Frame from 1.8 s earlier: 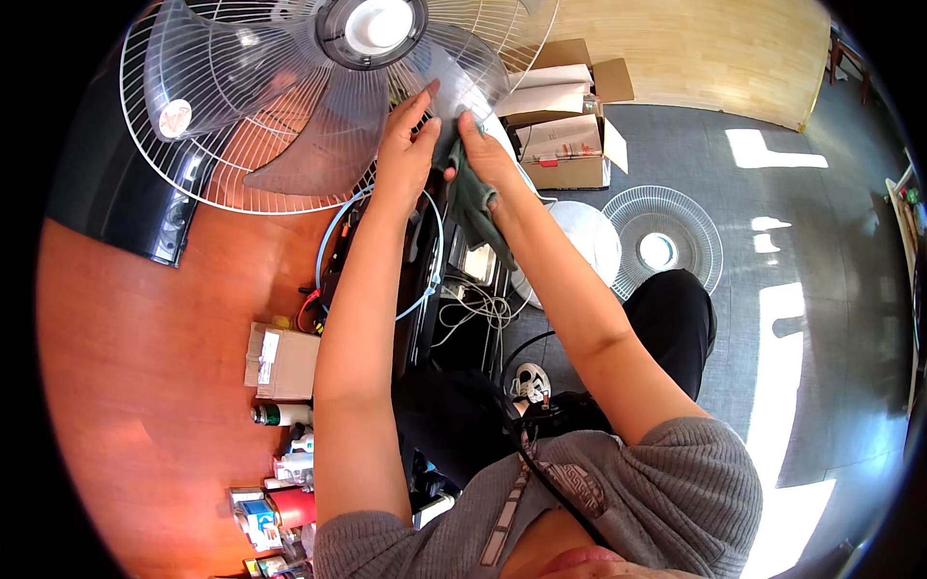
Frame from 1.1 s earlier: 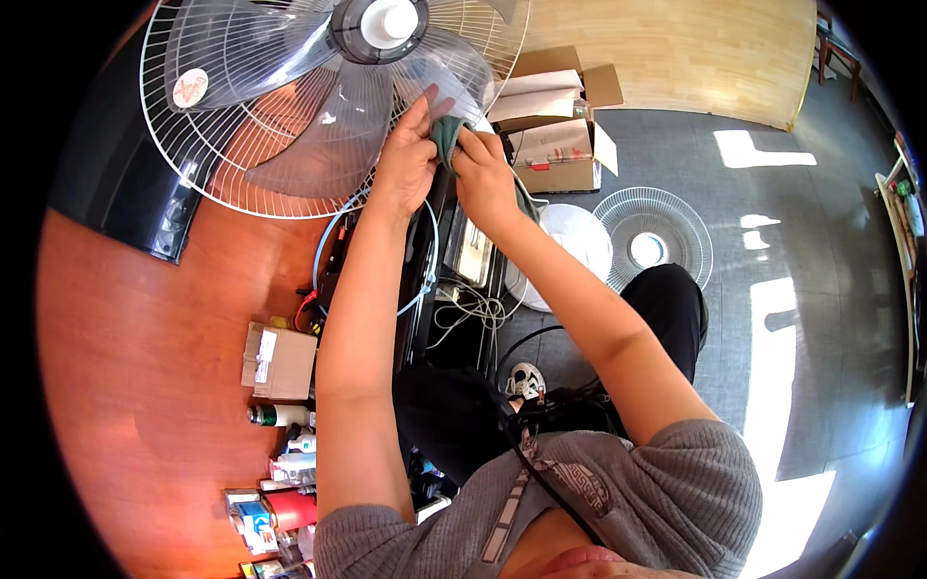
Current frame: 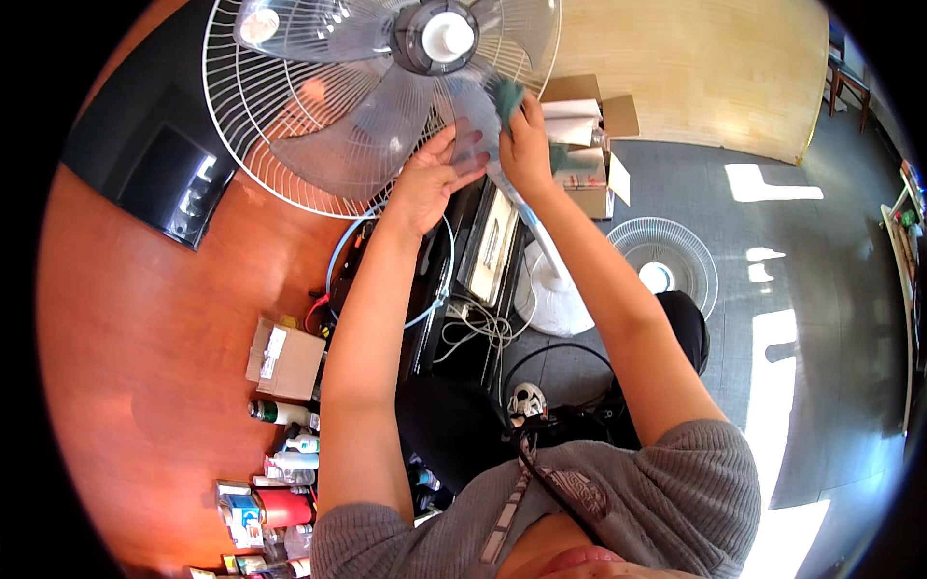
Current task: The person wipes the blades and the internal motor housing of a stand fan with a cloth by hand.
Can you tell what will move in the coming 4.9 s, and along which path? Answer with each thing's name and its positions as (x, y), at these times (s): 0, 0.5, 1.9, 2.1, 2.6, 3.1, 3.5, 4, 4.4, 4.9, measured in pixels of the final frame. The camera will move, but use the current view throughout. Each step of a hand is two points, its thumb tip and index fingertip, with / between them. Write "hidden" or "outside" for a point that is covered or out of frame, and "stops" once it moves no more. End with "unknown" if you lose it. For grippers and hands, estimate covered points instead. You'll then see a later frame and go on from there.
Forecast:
dark green cloth: (508, 101) (528, 175) (431, 249) (441, 234) (463, 192) (510, 156) (497, 126) (340, 72) (265, 85) (263, 80)
translucent fan blade rotor: (436, 39) (425, 43) (408, 52) (408, 52) (408, 52) (408, 52) (408, 52) (405, 51) (419, 49) (412, 45)
left hand: (461, 178)/(470, 122) (465, 171)/(453, 122) (430, 280)/(443, 275) (436, 267)/(438, 258) (454, 244)/(444, 250) (367, 223)/(338, 207) (258, 161)/(224, 144) (238, 130)/(223, 110) (245, 125)/(249, 99) (254, 140)/(257, 117)
right hand: (506, 122)/(502, 96) (524, 160)/(525, 154) (428, 234)/(423, 223) (438, 226)/(434, 214) (458, 185)/(460, 175) (503, 146)/(507, 133) (481, 143)/(484, 112) (348, 107)/(340, 73) (294, 119)/(277, 96) (288, 130)/(280, 109)

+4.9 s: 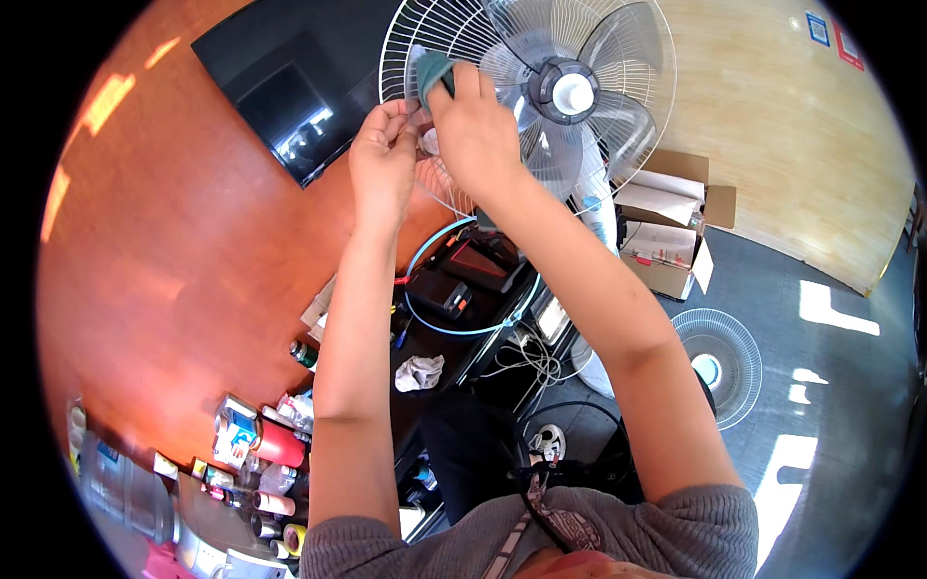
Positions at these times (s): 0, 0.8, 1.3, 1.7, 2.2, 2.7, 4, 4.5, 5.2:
dark green cloth: (433, 74) (481, 107) (440, 70) (449, 109) (494, 106) (493, 122) (478, 167) (470, 156) (522, 168)
translucent fan blade rotor: (565, 91) (572, 96) (588, 92) (584, 94) (575, 90) (573, 94) (585, 97) (589, 97) (602, 98)
left hand: (410, 122)/(419, 103) (418, 130)/(418, 97) (437, 121)/(446, 86) (434, 130)/(442, 95) (434, 135)/(442, 103) (430, 142)/(436, 108) (444, 155)/(454, 124) (442, 150)/(449, 115) (450, 148)/(457, 115)
right hand: (443, 126)/(441, 105) (460, 149)/(471, 126) (440, 122)/(442, 93) (441, 145)/(448, 118) (481, 139)/(483, 118) (485, 152)/(485, 129) (431, 120)/(440, 83) (452, 74)/(470, 65) (501, 97)/(512, 92)

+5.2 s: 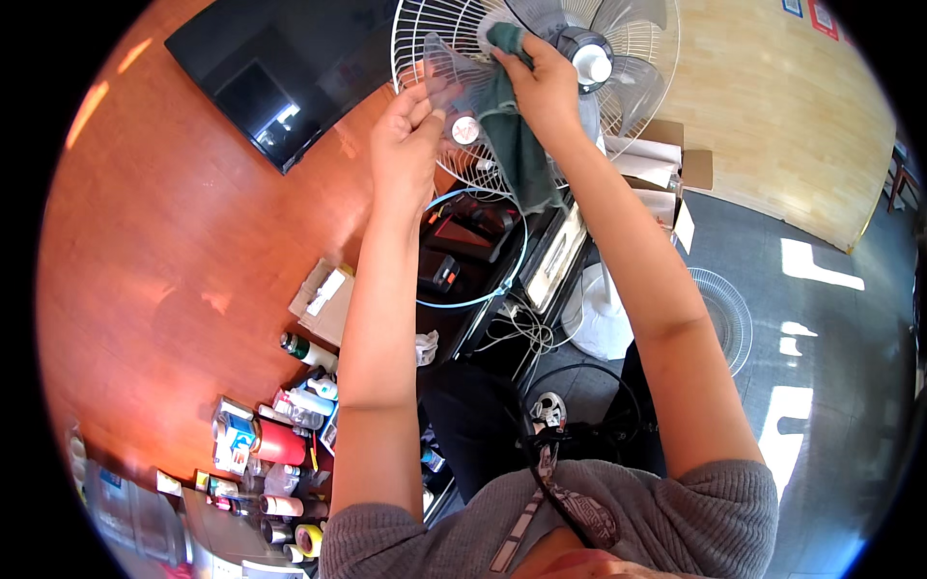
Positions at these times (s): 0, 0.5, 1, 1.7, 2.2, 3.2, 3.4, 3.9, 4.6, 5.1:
dark green cloth: (511, 127) (444, 95) (469, 120) (462, 93) (476, 74) (443, 122) (485, 162) (517, 215) (474, 186) (555, 161)
translucent fan blade rotor: (582, 62) (551, 55) (568, 60) (570, 59) (564, 60) (569, 58) (567, 58) (574, 60) (563, 62) (559, 62)
left hand: (442, 111)/(447, 79) (436, 119)/(438, 90) (439, 117)/(442, 85) (438, 114)/(441, 85) (428, 121)/(431, 94) (391, 107)/(428, 83) (398, 103)/(430, 81) (417, 133)/(410, 103) (462, 88)/(459, 69) (507, 121)/(514, 99)
right hand: (489, 62)/(499, 57) (453, 114)/(445, 88) (459, 83)/(463, 70) (460, 127)/(455, 92) (465, 98)/(463, 77) (460, 159)/(440, 127) (503, 189)/(482, 163) (490, 128)/(482, 132) (488, 111)/(437, 110) (522, 170)/(537, 148)

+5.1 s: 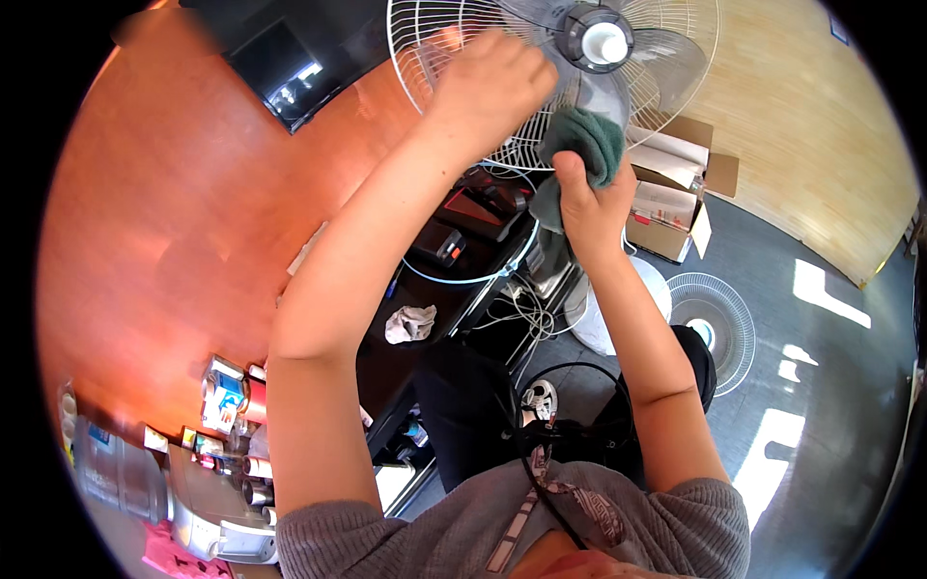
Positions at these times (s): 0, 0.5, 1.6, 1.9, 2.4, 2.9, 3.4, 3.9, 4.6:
dark green cloth: (579, 148) (568, 270) (606, 283) (600, 278) (612, 211) (593, 110) (610, 152) (610, 161) (556, 210)
left hand: (531, 97)/(541, 74) (575, 233)/(574, 230) (541, 305)/(545, 304) (540, 301)/(546, 296) (536, 195)/(534, 174) (561, 154)/(549, 147) (556, 158)/(543, 149) (550, 152)/(539, 129) (543, 167)/(502, 125)
right hand: (541, 153)/(561, 130) (557, 291)/(572, 268) (579, 247)/(602, 248) (582, 240)/(597, 239) (615, 205)/(619, 178) (612, 114)/(585, 91) (612, 108)/(580, 87) (608, 111)/(583, 91) (547, 163)/(534, 150)

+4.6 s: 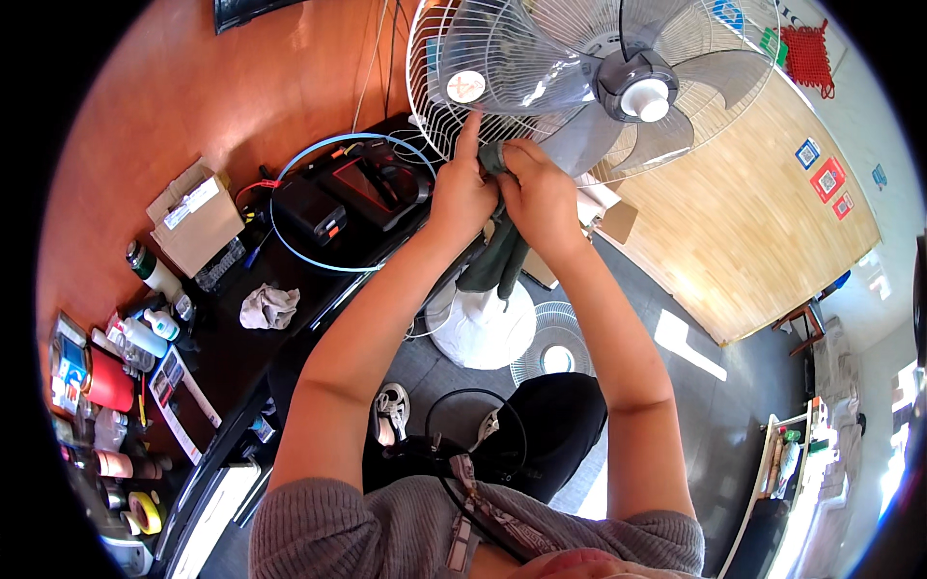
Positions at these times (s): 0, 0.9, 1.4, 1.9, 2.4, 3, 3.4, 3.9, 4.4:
dark green cloth: (498, 232) (566, 208) (528, 157) (542, 186) (592, 204) (522, 238) (550, 225) (593, 198) (576, 175)
translucent fan blade rotor: (636, 90) (631, 83) (623, 68) (654, 99) (637, 90) (639, 90) (610, 75) (606, 73) (596, 75)
left hand: (492, 175)/(471, 112) (495, 174)/(492, 130) (487, 145)/(507, 154) (506, 154)/(519, 171) (503, 150)/(511, 166) (511, 150)/(516, 167) (536, 160)/(526, 133) (545, 151)/(552, 137) (529, 144)/(517, 130)
right hand: (507, 176)/(500, 157) (570, 203)/(582, 174) (516, 195)/(516, 157) (529, 218)/(525, 193) (614, 183)/(616, 167) (574, 179)/(558, 171) (568, 186)/(561, 186) (631, 160)/(607, 151) (599, 116)/(579, 110)

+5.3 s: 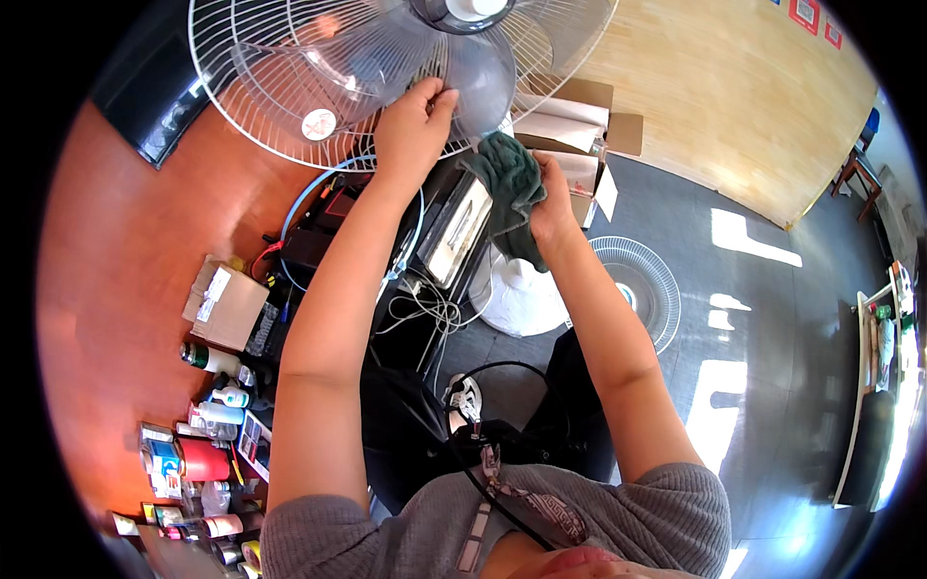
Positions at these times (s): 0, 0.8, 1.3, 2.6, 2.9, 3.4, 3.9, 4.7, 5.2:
dark green cloth: (510, 185) (491, 222) (497, 236) (480, 82) (473, 86) (503, 79) (480, 87) (524, 101) (535, 114)
translucent fan blade rotor: (466, 9) (412, 87) (412, 87) (460, 2) (464, 5) (484, 2) (472, 3) (478, 2) (481, 1)
left hand: (454, 94)/(444, 93) (476, 186)/(491, 185) (486, 160)/(502, 179) (466, 87)/(421, 81) (461, 90)/(419, 86) (474, 89)/(429, 84) (470, 86)/(428, 84) (481, 80)/(442, 80) (461, 116)/(442, 93)
right hand: (535, 150)/(507, 147) (555, 157)/(525, 173) (502, 232)/(497, 227) (476, 35)/(455, 25) (458, 48)/(455, 26) (482, 45)/(496, 33) (473, 53)/(469, 44) (499, 79)/(498, 89) (500, 103)/(505, 98)

